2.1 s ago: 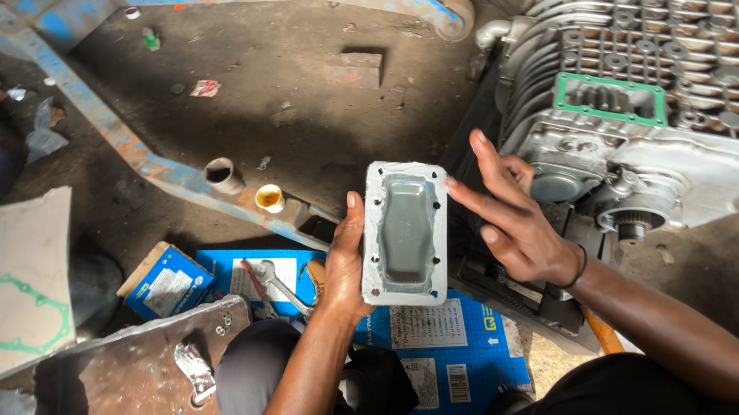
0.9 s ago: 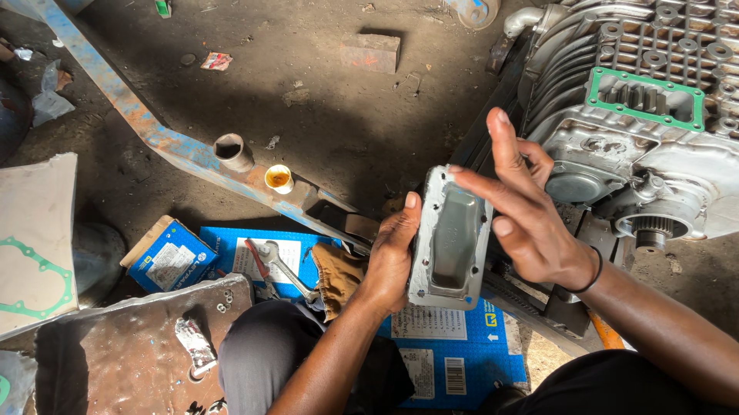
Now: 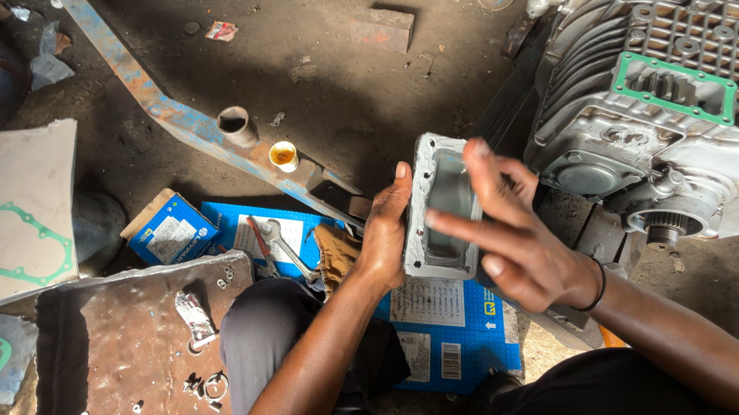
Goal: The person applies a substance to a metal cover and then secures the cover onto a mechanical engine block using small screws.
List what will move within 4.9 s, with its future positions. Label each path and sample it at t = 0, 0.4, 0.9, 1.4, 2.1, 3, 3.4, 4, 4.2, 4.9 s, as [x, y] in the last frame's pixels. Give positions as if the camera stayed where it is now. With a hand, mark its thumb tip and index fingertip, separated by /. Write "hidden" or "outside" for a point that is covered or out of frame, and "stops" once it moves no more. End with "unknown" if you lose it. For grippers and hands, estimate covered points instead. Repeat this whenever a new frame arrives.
rectangular metal cover: [445, 207] [443, 199] [435, 191] [428, 184] [395, 171] [375, 169] [392, 183] [400, 198] stops
left hand: [399, 165]/[446, 182] [395, 164]/[441, 180] [384, 153]/[433, 164] [376, 150]/[424, 158] [337, 154]/[382, 146] [314, 155]/[362, 138] [333, 157]/[383, 147] [350, 159]/[393, 158] [352, 160]/[395, 157] [353, 165]/[398, 164]
right hand: [490, 254]/[436, 215] [477, 272]/[429, 233] [469, 278]/[419, 246] [463, 282]/[412, 249] [461, 278]/[418, 227] [468, 242]/[431, 208] [485, 220]/[463, 175] [487, 181]/[456, 147] [491, 195]/[481, 143] [487, 194]/[459, 160]

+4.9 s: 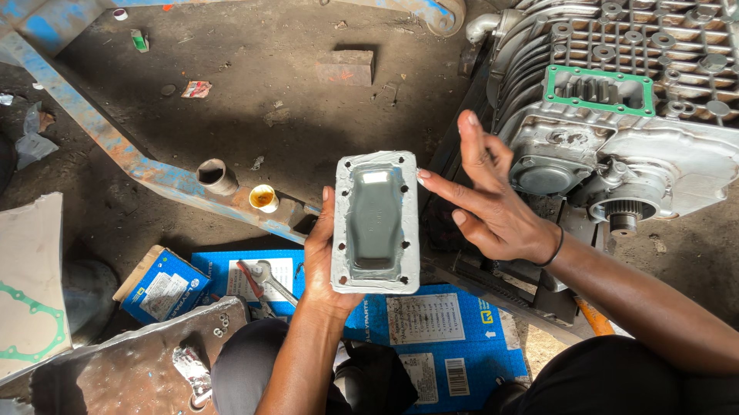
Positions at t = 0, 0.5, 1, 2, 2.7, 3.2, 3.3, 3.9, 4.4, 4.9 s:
rectangular metal cover: [375, 222] [356, 190] [343, 183] [361, 189] [352, 169] [417, 213] [408, 173] [395, 179] [422, 197] [450, 195]
black rag: hidden hidden [488, 189] [470, 170] hidden hidden hidden [475, 190] [472, 195] [448, 205]
left hand: [324, 192]/[369, 186] [294, 167]/[342, 148] [272, 156]/[304, 149] [292, 183]/[317, 155] [308, 169]/[342, 152] [360, 150]/[405, 150] [345, 157]/[391, 149] [319, 169]/[363, 147] [366, 185]/[398, 171] [410, 185]/[430, 189]
right hand: [457, 207]/[424, 176] [456, 198]/[432, 159] [485, 214]/[498, 170] [483, 184]/[477, 179] [475, 209]/[471, 201] [453, 208]/[443, 200] [470, 203]/[459, 195] [511, 175]/[527, 178] [522, 223]/[511, 210] [526, 220]/[522, 197]

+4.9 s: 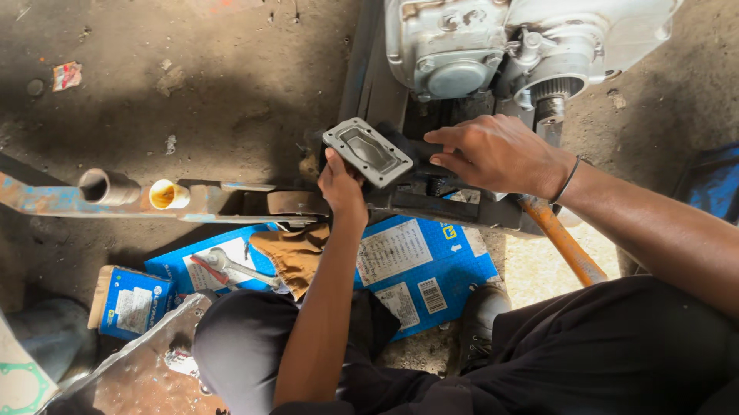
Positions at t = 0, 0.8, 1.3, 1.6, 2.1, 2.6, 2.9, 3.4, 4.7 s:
rectangular metal cover: [367, 152] [387, 152] [387, 152] [387, 152] [387, 152] hidden hidden hidden hidden
small screw: hidden hidden hidden hidden hidden [234, 345] [234, 345] [234, 345] [273, 354]
left hand: [328, 150]/[353, 149] [336, 175]/[331, 178] [342, 173]/[343, 187] [356, 170]/[347, 178] [69, 353]/[78, 337] [188, 310]/[179, 304] [196, 304]/[191, 296] [206, 365]/[209, 365] [263, 359]/[266, 351]
right hand: [435, 164]/[430, 140] [443, 169]/[439, 144] [445, 176]/[444, 153] [437, 173]/[434, 149] [405, 198]/[389, 190] [309, 297]/[305, 289] [306, 309]/[302, 301] [283, 311]/[277, 306] [284, 347]/[276, 344]

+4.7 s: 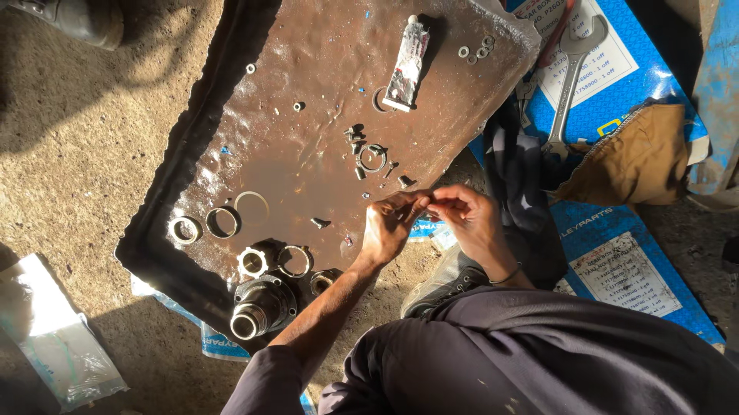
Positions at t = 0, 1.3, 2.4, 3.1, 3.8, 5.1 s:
small screw: [405, 181] [405, 181] [419, 174] [442, 181] [454, 177] hidden
left hand: [424, 203]/[427, 194] [456, 41]/[462, 32] [399, 169]/[407, 162] [434, 176]/[437, 177] [446, 175]/[451, 165] [352, 125]/[343, 123]
right hand: [436, 208]/[435, 195] [507, 182]/[498, 187] [422, 183]/[423, 173] [452, 190]/[450, 178] [459, 187]/[460, 176] [506, 145]/[493, 157]

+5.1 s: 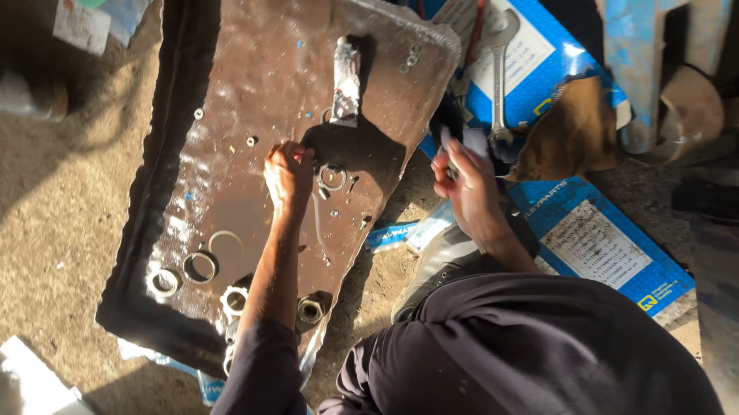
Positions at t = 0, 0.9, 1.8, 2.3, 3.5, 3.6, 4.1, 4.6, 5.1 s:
small screw: hidden [377, 154] [406, 154] hidden hidden hidden hidden hidden hidden
left hand: [311, 151]/[302, 151] [373, 164]/[374, 157] [401, 164]/[402, 156] [423, 195]/[422, 180] [318, 173]/[319, 167] [327, 174]/[329, 168] [385, 149]/[389, 139] [398, 144]/[399, 129] [394, 142]/[400, 132]
right hand: [455, 147]/[445, 160] [393, 124]/[396, 119] [417, 161]/[412, 157] [431, 168]/[421, 172] [420, 50]/[421, 54] [419, 51]/[420, 54] [426, 107]/[428, 116] [412, 129]/[411, 130] [407, 139]/[405, 130]

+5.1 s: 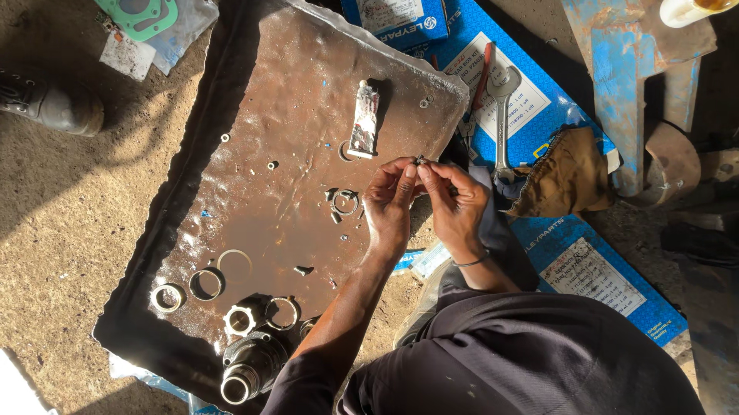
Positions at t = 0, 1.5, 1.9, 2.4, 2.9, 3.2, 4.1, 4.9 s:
small screw: hidden hidden [386, 181] [408, 185] [425, 181] [435, 179] [429, 181] [461, 191]
left hand: [411, 172]/[416, 163] [331, 188]/[328, 182] [376, 183]/[379, 182] [401, 187]/[405, 188] [407, 188]/[416, 187] [422, 190]/[422, 179] [424, 188]/[424, 182] [412, 206]/[415, 197]
right hand: [423, 169]/[422, 162] [432, 184]/[431, 187] [415, 191]/[411, 191] [417, 189]/[421, 191] [432, 185]/[430, 179] [446, 179]/[445, 177] [435, 183]/[440, 184] [472, 185]/[472, 183]

